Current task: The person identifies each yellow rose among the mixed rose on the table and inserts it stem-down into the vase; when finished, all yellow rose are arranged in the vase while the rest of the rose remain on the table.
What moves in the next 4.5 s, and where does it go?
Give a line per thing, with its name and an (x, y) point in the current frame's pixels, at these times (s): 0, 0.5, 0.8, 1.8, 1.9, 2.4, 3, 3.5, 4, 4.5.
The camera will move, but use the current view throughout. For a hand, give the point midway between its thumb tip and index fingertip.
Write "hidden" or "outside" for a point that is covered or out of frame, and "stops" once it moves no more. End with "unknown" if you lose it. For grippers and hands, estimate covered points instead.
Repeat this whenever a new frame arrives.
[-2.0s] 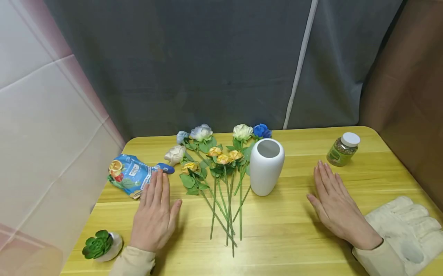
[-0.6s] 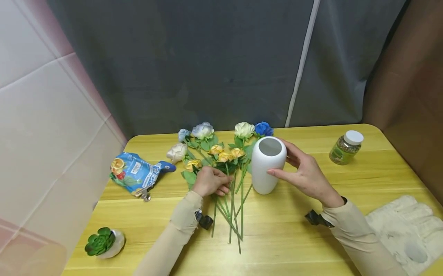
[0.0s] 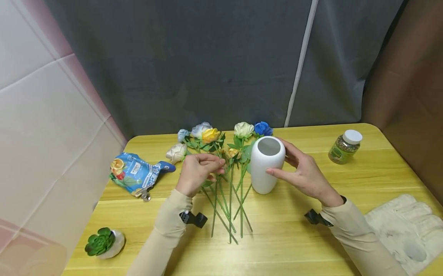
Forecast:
yellow rose: (211, 136) (166, 110) (146, 110) (187, 100) (192, 98) (242, 98) (277, 123) (287, 138) stops
left hand: (214, 160) (191, 127) (177, 120) (212, 119) (216, 119) (245, 127) (256, 135) (244, 136) (194, 170) (193, 195)

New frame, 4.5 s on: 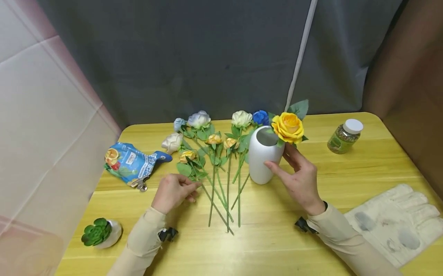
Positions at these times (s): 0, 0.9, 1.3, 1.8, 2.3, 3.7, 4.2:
yellow rose: (188, 156) (184, 148) (171, 119) (149, 93) (148, 88) (178, 57) (232, 60)
left hand: (190, 186) (192, 180) (190, 154) (188, 123) (191, 114) (218, 103) (245, 114)

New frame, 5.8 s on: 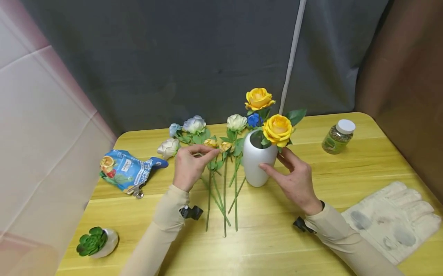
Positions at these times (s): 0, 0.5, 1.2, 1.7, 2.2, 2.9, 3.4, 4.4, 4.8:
yellow rose: (210, 143) (210, 143) (210, 144) (208, 138) (203, 123) (189, 100) (161, 80) (167, 70) (212, 75)
left hand: (208, 151) (198, 168) (202, 175) (201, 171) (202, 161) (199, 141) (191, 119) (208, 106) (232, 119)

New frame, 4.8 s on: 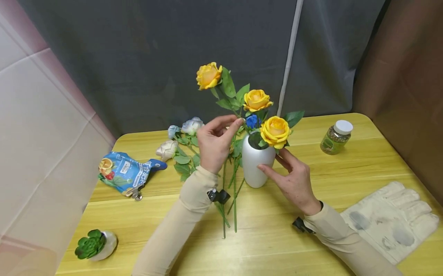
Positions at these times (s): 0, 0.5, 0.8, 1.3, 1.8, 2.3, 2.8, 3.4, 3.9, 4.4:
yellow rose: (210, 77) (230, 94) (237, 106) (239, 110) stops
yellow rose: (225, 148) (225, 148) (225, 148) (225, 148) (225, 148) (225, 148) (226, 147) (208, 125) (182, 106) (107, 102)
left hand: (230, 120) (240, 133) (238, 136) (230, 139) (215, 156) (215, 167) (218, 167) (205, 152) (192, 134) (152, 120)

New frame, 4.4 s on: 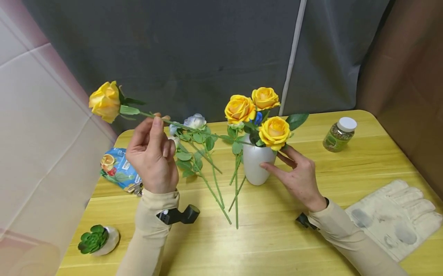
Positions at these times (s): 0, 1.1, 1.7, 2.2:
yellow rose: (106, 102) (190, 91) (228, 104) (233, 115)
left hand: (152, 119) (213, 118) (234, 132) (237, 137)

